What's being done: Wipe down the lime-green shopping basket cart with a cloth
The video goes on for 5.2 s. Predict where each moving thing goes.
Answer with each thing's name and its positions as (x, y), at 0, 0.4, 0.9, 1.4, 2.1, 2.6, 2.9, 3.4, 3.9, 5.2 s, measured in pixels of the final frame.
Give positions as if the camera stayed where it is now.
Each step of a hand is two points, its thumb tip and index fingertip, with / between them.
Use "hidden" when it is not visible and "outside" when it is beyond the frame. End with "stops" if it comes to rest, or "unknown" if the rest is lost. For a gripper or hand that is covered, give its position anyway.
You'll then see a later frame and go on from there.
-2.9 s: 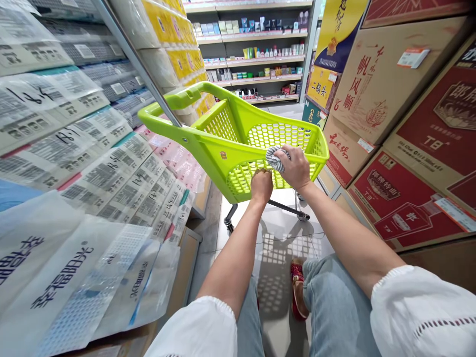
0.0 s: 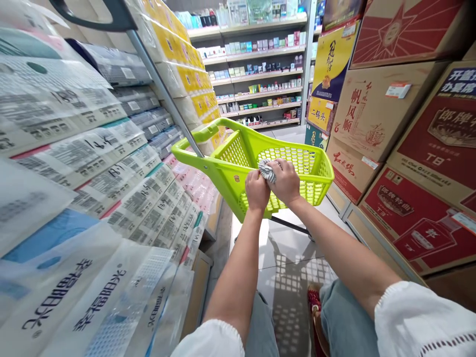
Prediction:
lime-green shopping cart: (257, 165) (258, 164) (260, 167) (249, 168) (244, 172) (246, 172) (247, 170) (248, 168) (252, 165) (257, 166)
grey-and-white striped cloth: (268, 172) (269, 171) (274, 171) (291, 180) (306, 179) (293, 181) (298, 180) (308, 181) (301, 183) (303, 193)
left hand: (265, 178)/(266, 176) (265, 169)/(264, 172) (272, 174)/(271, 175) (263, 173)/(261, 178) (280, 176)/(279, 183) (280, 177)/(279, 184) (282, 175)/(281, 183) (281, 174)/(279, 182) (289, 174)/(289, 179) (301, 177)/(299, 179)
right hand: (268, 176)/(269, 165) (268, 170)/(272, 166) (276, 172)/(279, 167) (292, 177)/(295, 172) (306, 176)/(310, 169) (295, 180)/(296, 170) (298, 178)/(300, 169) (308, 177)/(310, 170) (301, 179)/(304, 172) (307, 195)/(302, 191)

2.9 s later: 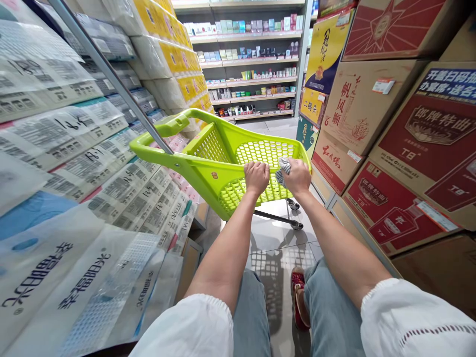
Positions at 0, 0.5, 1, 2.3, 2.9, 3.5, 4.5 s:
lime-green shopping cart: (234, 160) (235, 158) (240, 155) stops
grey-and-white striped cloth: (283, 171) (293, 172) (286, 173) (289, 184) (285, 193) (292, 178) (289, 191)
left hand: (268, 166)/(267, 173) (267, 164)/(266, 172) (275, 165)/(275, 169) (287, 168)/(285, 170) stops
right hand: (284, 168)/(286, 160) (293, 168)/(296, 161) (287, 170)/(290, 163) (293, 186)/(288, 182) (288, 196)/(283, 193) (295, 181)/(290, 177) (293, 193)/(289, 186)

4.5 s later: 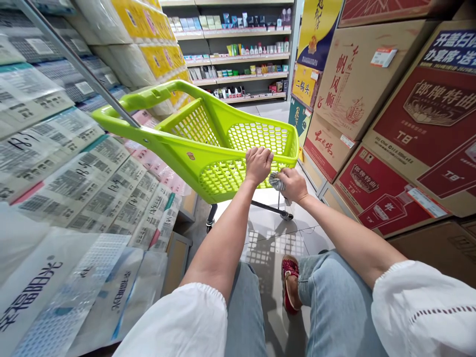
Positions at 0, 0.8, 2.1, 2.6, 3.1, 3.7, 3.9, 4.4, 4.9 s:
grey-and-white striped cloth: (277, 181) (283, 168) (274, 172) (266, 174) (262, 179) (259, 182) (260, 183) (259, 182) (265, 186)
left hand: (273, 154)/(272, 159) (266, 155)/(264, 162) (262, 168)/(262, 174) (259, 169)/(262, 169) (256, 166)/(259, 171) stops
right hand: (280, 183)/(277, 176) (286, 164)/(284, 159) (275, 170)/(272, 160) (266, 174)/(265, 161) (266, 183)/(261, 177) (264, 185)/(257, 178) (262, 187)/(256, 182) (263, 184)/(257, 179) (268, 192)/(263, 183)

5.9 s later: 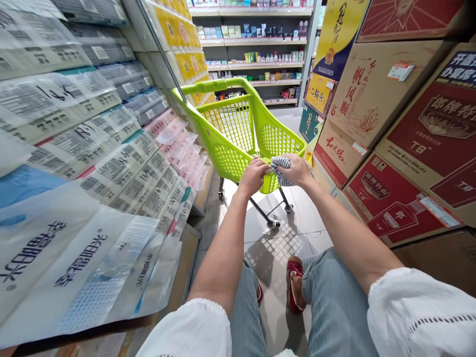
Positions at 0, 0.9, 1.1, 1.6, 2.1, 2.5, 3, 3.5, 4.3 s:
lime-green shopping cart: (245, 137) (248, 139) (249, 138) (250, 139) (249, 138) (252, 138) (255, 138) stops
grey-and-white striped cloth: (280, 169) (259, 168) (277, 163) (261, 168) (276, 165) (256, 166) (288, 160) (272, 165) (292, 162)
left hand: (269, 170)/(272, 172) (253, 174)/(259, 175) (252, 174)/(259, 176) (255, 173)/(258, 176) (248, 174)/(255, 175) (249, 172)/(256, 171) (254, 172)/(261, 169) (257, 172)/(263, 170) (256, 171)/(261, 166)
right hand: (279, 166)/(280, 163) (258, 169)/(260, 159) (275, 162)/(278, 155) (259, 169)/(261, 160) (272, 164)/(278, 159) (257, 167)/(260, 157) (286, 162)/(290, 152) (273, 167)/(275, 157) (290, 164)/(294, 153)

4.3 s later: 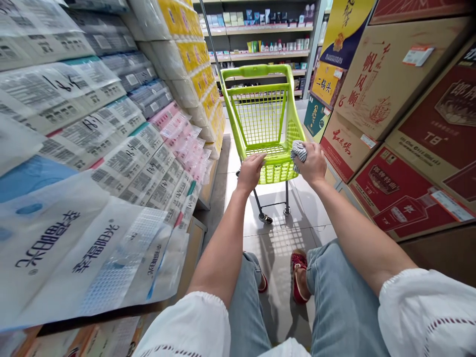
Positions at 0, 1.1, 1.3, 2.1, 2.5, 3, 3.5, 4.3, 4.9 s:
grey-and-white striped cloth: (298, 154) (270, 192) (264, 178) (262, 176) (262, 184) (268, 167) (271, 187) (271, 185) (274, 165)
left hand: (262, 163)/(267, 158) (257, 178)/(260, 177) (256, 179)/(259, 180) (253, 176)/(255, 178) (252, 175)/(253, 178) (255, 175)/(256, 178) (261, 174)/(263, 174) stops
right hand: (296, 156)/(301, 145) (273, 191)/(267, 190) (268, 179)/(261, 175) (269, 176)/(262, 171) (267, 184)/(260, 181) (271, 170)/(265, 162) (277, 186)/(270, 183) (276, 184)/(270, 181) (278, 168)/(274, 161)

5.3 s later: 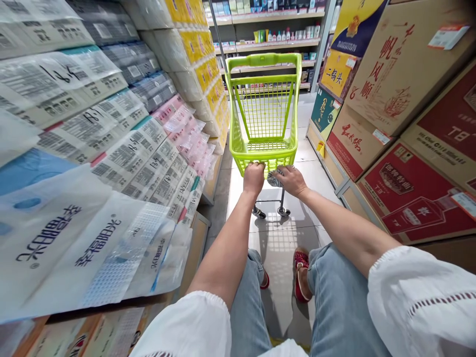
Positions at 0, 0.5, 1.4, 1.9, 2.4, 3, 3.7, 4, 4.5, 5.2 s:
grey-and-white striped cloth: (274, 178) (281, 162) (273, 184) (272, 167) (272, 173) (279, 150) (265, 158) (273, 148) (275, 153) (264, 177)
left hand: (261, 169)/(265, 170) (263, 171)/(265, 173) (265, 171)/(268, 173) (262, 171)/(266, 175) (262, 170)/(265, 174) (273, 153)/(273, 154) (263, 159)/(264, 162) (261, 159)/(262, 165) (259, 158)/(260, 164) (259, 156)/(258, 164)
right hand: (280, 177)/(274, 175) (282, 168)/(280, 156) (277, 183)/(271, 181) (276, 168)/(271, 164) (277, 172)/(271, 168) (279, 154)/(277, 141) (265, 163)/(262, 151) (270, 150)/(269, 139) (272, 160)/(272, 148) (271, 179)/(264, 175)

